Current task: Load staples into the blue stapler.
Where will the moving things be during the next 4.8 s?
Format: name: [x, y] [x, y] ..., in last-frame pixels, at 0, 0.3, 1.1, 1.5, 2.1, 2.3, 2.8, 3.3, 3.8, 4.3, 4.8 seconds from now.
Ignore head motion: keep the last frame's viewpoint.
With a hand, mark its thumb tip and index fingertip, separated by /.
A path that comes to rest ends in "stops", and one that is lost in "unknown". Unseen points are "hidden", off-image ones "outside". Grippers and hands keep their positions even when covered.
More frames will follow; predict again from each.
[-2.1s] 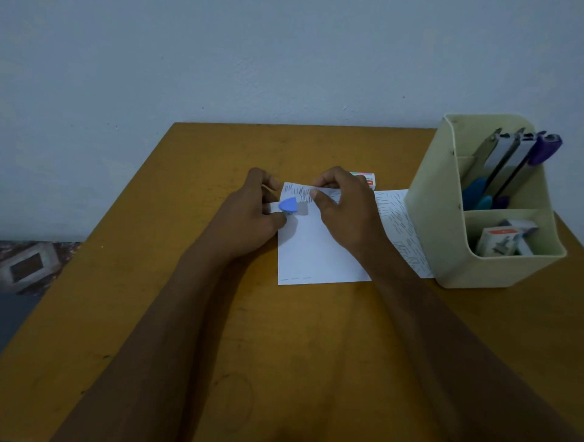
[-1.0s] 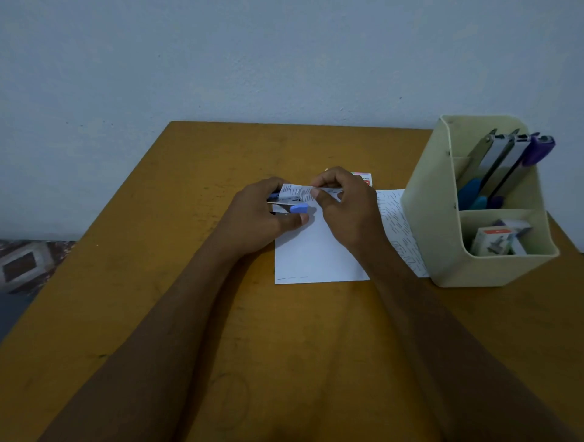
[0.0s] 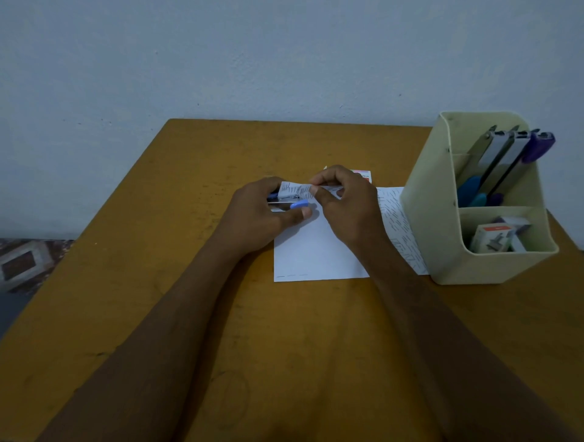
small periwinkle-blue stapler: [286, 202] [285, 202] [281, 206] [279, 203] [281, 202] [281, 202] [282, 207] [280, 204] [278, 202] [280, 203] [273, 194]
left hand: [312, 205]/[302, 191] [309, 203]/[300, 196] [306, 213]/[293, 185] [305, 205]/[295, 194] [305, 205]/[297, 198] [303, 205]/[294, 200] [307, 215]/[296, 195] [306, 207]/[296, 192] [303, 205]/[294, 198] [302, 207]/[293, 200] [299, 199]/[293, 181]

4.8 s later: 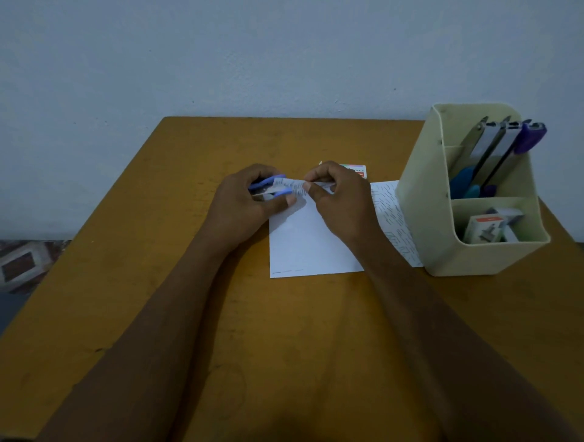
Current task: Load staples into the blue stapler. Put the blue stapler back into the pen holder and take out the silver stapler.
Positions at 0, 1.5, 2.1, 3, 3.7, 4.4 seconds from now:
small periwinkle-blue stapler: [268, 190] [407, 129] [464, 143] [460, 165] [457, 156] [457, 156]
silver stapler with bright blue tip: [474, 159] [474, 159] [474, 159] [473, 160] [470, 80] [334, 153]
left hand: [294, 194]/[287, 176] [405, 144]/[411, 105] [466, 152]/[473, 113] [490, 131]/[477, 112] [452, 23]/[442, 42] [331, 164]/[330, 172]
right hand: [306, 182]/[305, 177] [493, 144]/[482, 135] [487, 164]/[498, 116] [509, 158]/[506, 126] [452, 128]/[478, 75] [341, 151]/[333, 141]

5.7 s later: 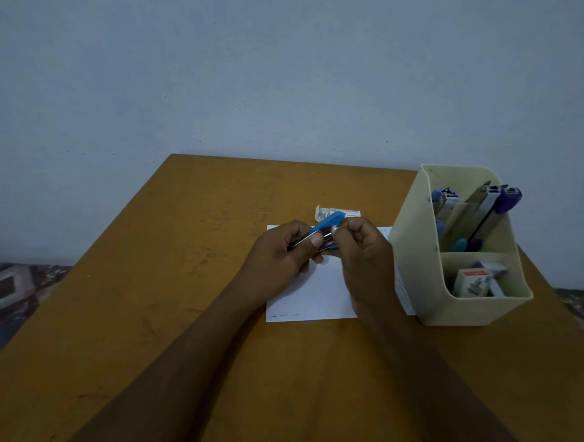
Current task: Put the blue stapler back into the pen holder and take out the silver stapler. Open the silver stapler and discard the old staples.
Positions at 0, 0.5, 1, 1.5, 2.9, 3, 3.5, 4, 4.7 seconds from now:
silver stapler with bright blue tip: [319, 234] [314, 235] [307, 245] [303, 246] [324, 252] [323, 252] [317, 257] [315, 259] [319, 257]
left hand: [319, 233]/[321, 246] [316, 226]/[314, 242] [292, 238]/[292, 226] [288, 258]/[291, 238] [320, 250]/[308, 255] [315, 250]/[300, 261] [313, 262]/[306, 262] [314, 260]/[311, 244] [317, 259]/[321, 255]
right hand: [338, 225]/[333, 225] [330, 232]/[332, 226] [352, 224]/[357, 217] [363, 220]/[361, 215] [353, 222]/[347, 217] [354, 222]/[348, 215] [342, 219]/[340, 207] [346, 220]/[341, 210] [351, 221]/[344, 214]

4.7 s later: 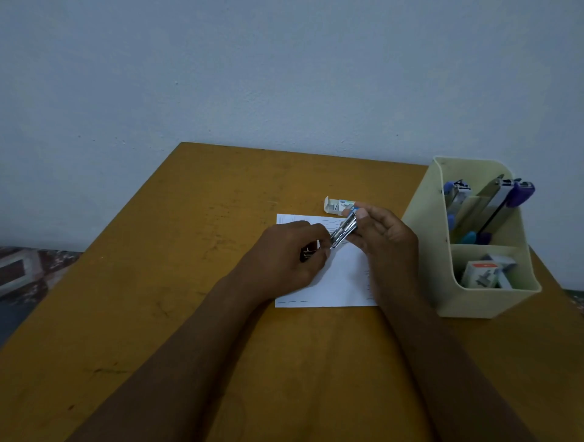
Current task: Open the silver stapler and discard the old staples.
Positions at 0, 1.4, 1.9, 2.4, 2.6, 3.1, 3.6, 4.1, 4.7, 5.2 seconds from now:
silver stapler with bright blue tip: [328, 246] [335, 251] [310, 266] stops
thin piece of old staples: hidden hidden [344, 220] hidden hidden hidden outside outside hidden hidden
left hand: [326, 248]/[330, 245] [335, 238]/[337, 231] [324, 220]/[330, 214] [409, 228]/[418, 224] [516, 266]/[534, 257] outside outside outside [377, 220]/[399, 225] [299, 216]/[311, 217]
right hand: [361, 212]/[354, 205] [356, 232]/[354, 228] [361, 228]/[359, 222] [482, 229]/[467, 229] outside outside outside outside [454, 235]/[436, 238] [359, 220]/[349, 202]

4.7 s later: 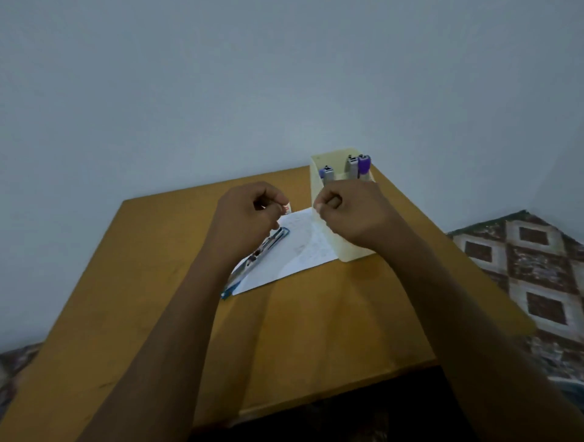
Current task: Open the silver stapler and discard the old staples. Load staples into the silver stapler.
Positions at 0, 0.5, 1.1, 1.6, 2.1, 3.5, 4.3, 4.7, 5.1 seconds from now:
small white and red staple box: [286, 209] [286, 209] [267, 212] [264, 214] [254, 213] [249, 220] [252, 218] [250, 213] [238, 215]
left hand: [274, 207]/[286, 205] [234, 225]/[242, 223] [236, 226]/[245, 222] [237, 228]/[245, 224] [239, 219]/[241, 204] [235, 226]/[234, 227] [233, 217]/[234, 216] [235, 216]/[236, 215] [239, 217]/[241, 215]
right hand: [322, 200]/[315, 206] [280, 214]/[269, 204] [277, 214]/[267, 198] [269, 219]/[261, 204] [262, 220]/[254, 206] [255, 229]/[248, 215] [257, 226]/[255, 213] [245, 218]/[246, 210] [246, 218]/[243, 211]

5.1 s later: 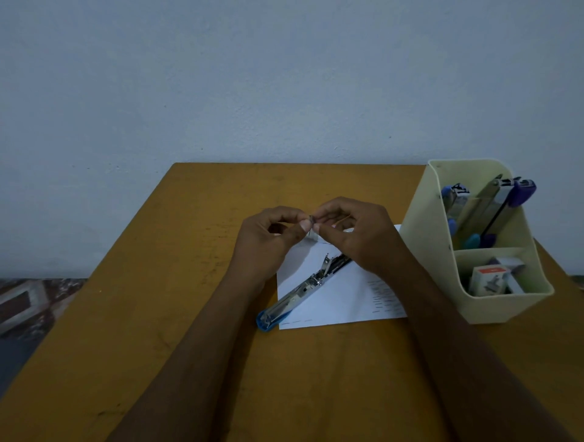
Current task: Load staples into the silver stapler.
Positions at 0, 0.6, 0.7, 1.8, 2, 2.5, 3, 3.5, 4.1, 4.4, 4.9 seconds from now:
silver stapler with bright blue tip: [309, 284] [310, 286] [312, 283] [303, 255] [303, 256] [303, 256] [303, 255] [303, 254] [303, 255] [304, 255] [296, 253]
short strip of staples: [311, 221] [326, 216] [326, 217] [317, 248] [317, 247] [316, 251] hidden hidden hidden hidden hidden
left hand: [305, 222]/[307, 220] [327, 268]/[327, 257] [337, 278]/[329, 265] [299, 254]/[305, 243] [299, 254]/[305, 243] [299, 254]/[305, 243] [298, 254]/[305, 242] [300, 253]/[304, 240] [303, 254]/[307, 248] [303, 256]/[306, 250] [285, 261]/[277, 254]
right hand: [314, 225]/[312, 216] [328, 221]/[325, 214] [328, 221]/[325, 215] [317, 249]/[311, 243] [318, 250]/[311, 243] [318, 255]/[313, 244] [321, 257]/[313, 252] [323, 253]/[322, 241] [328, 254]/[323, 243] [327, 253]/[326, 241] [329, 250]/[334, 240]

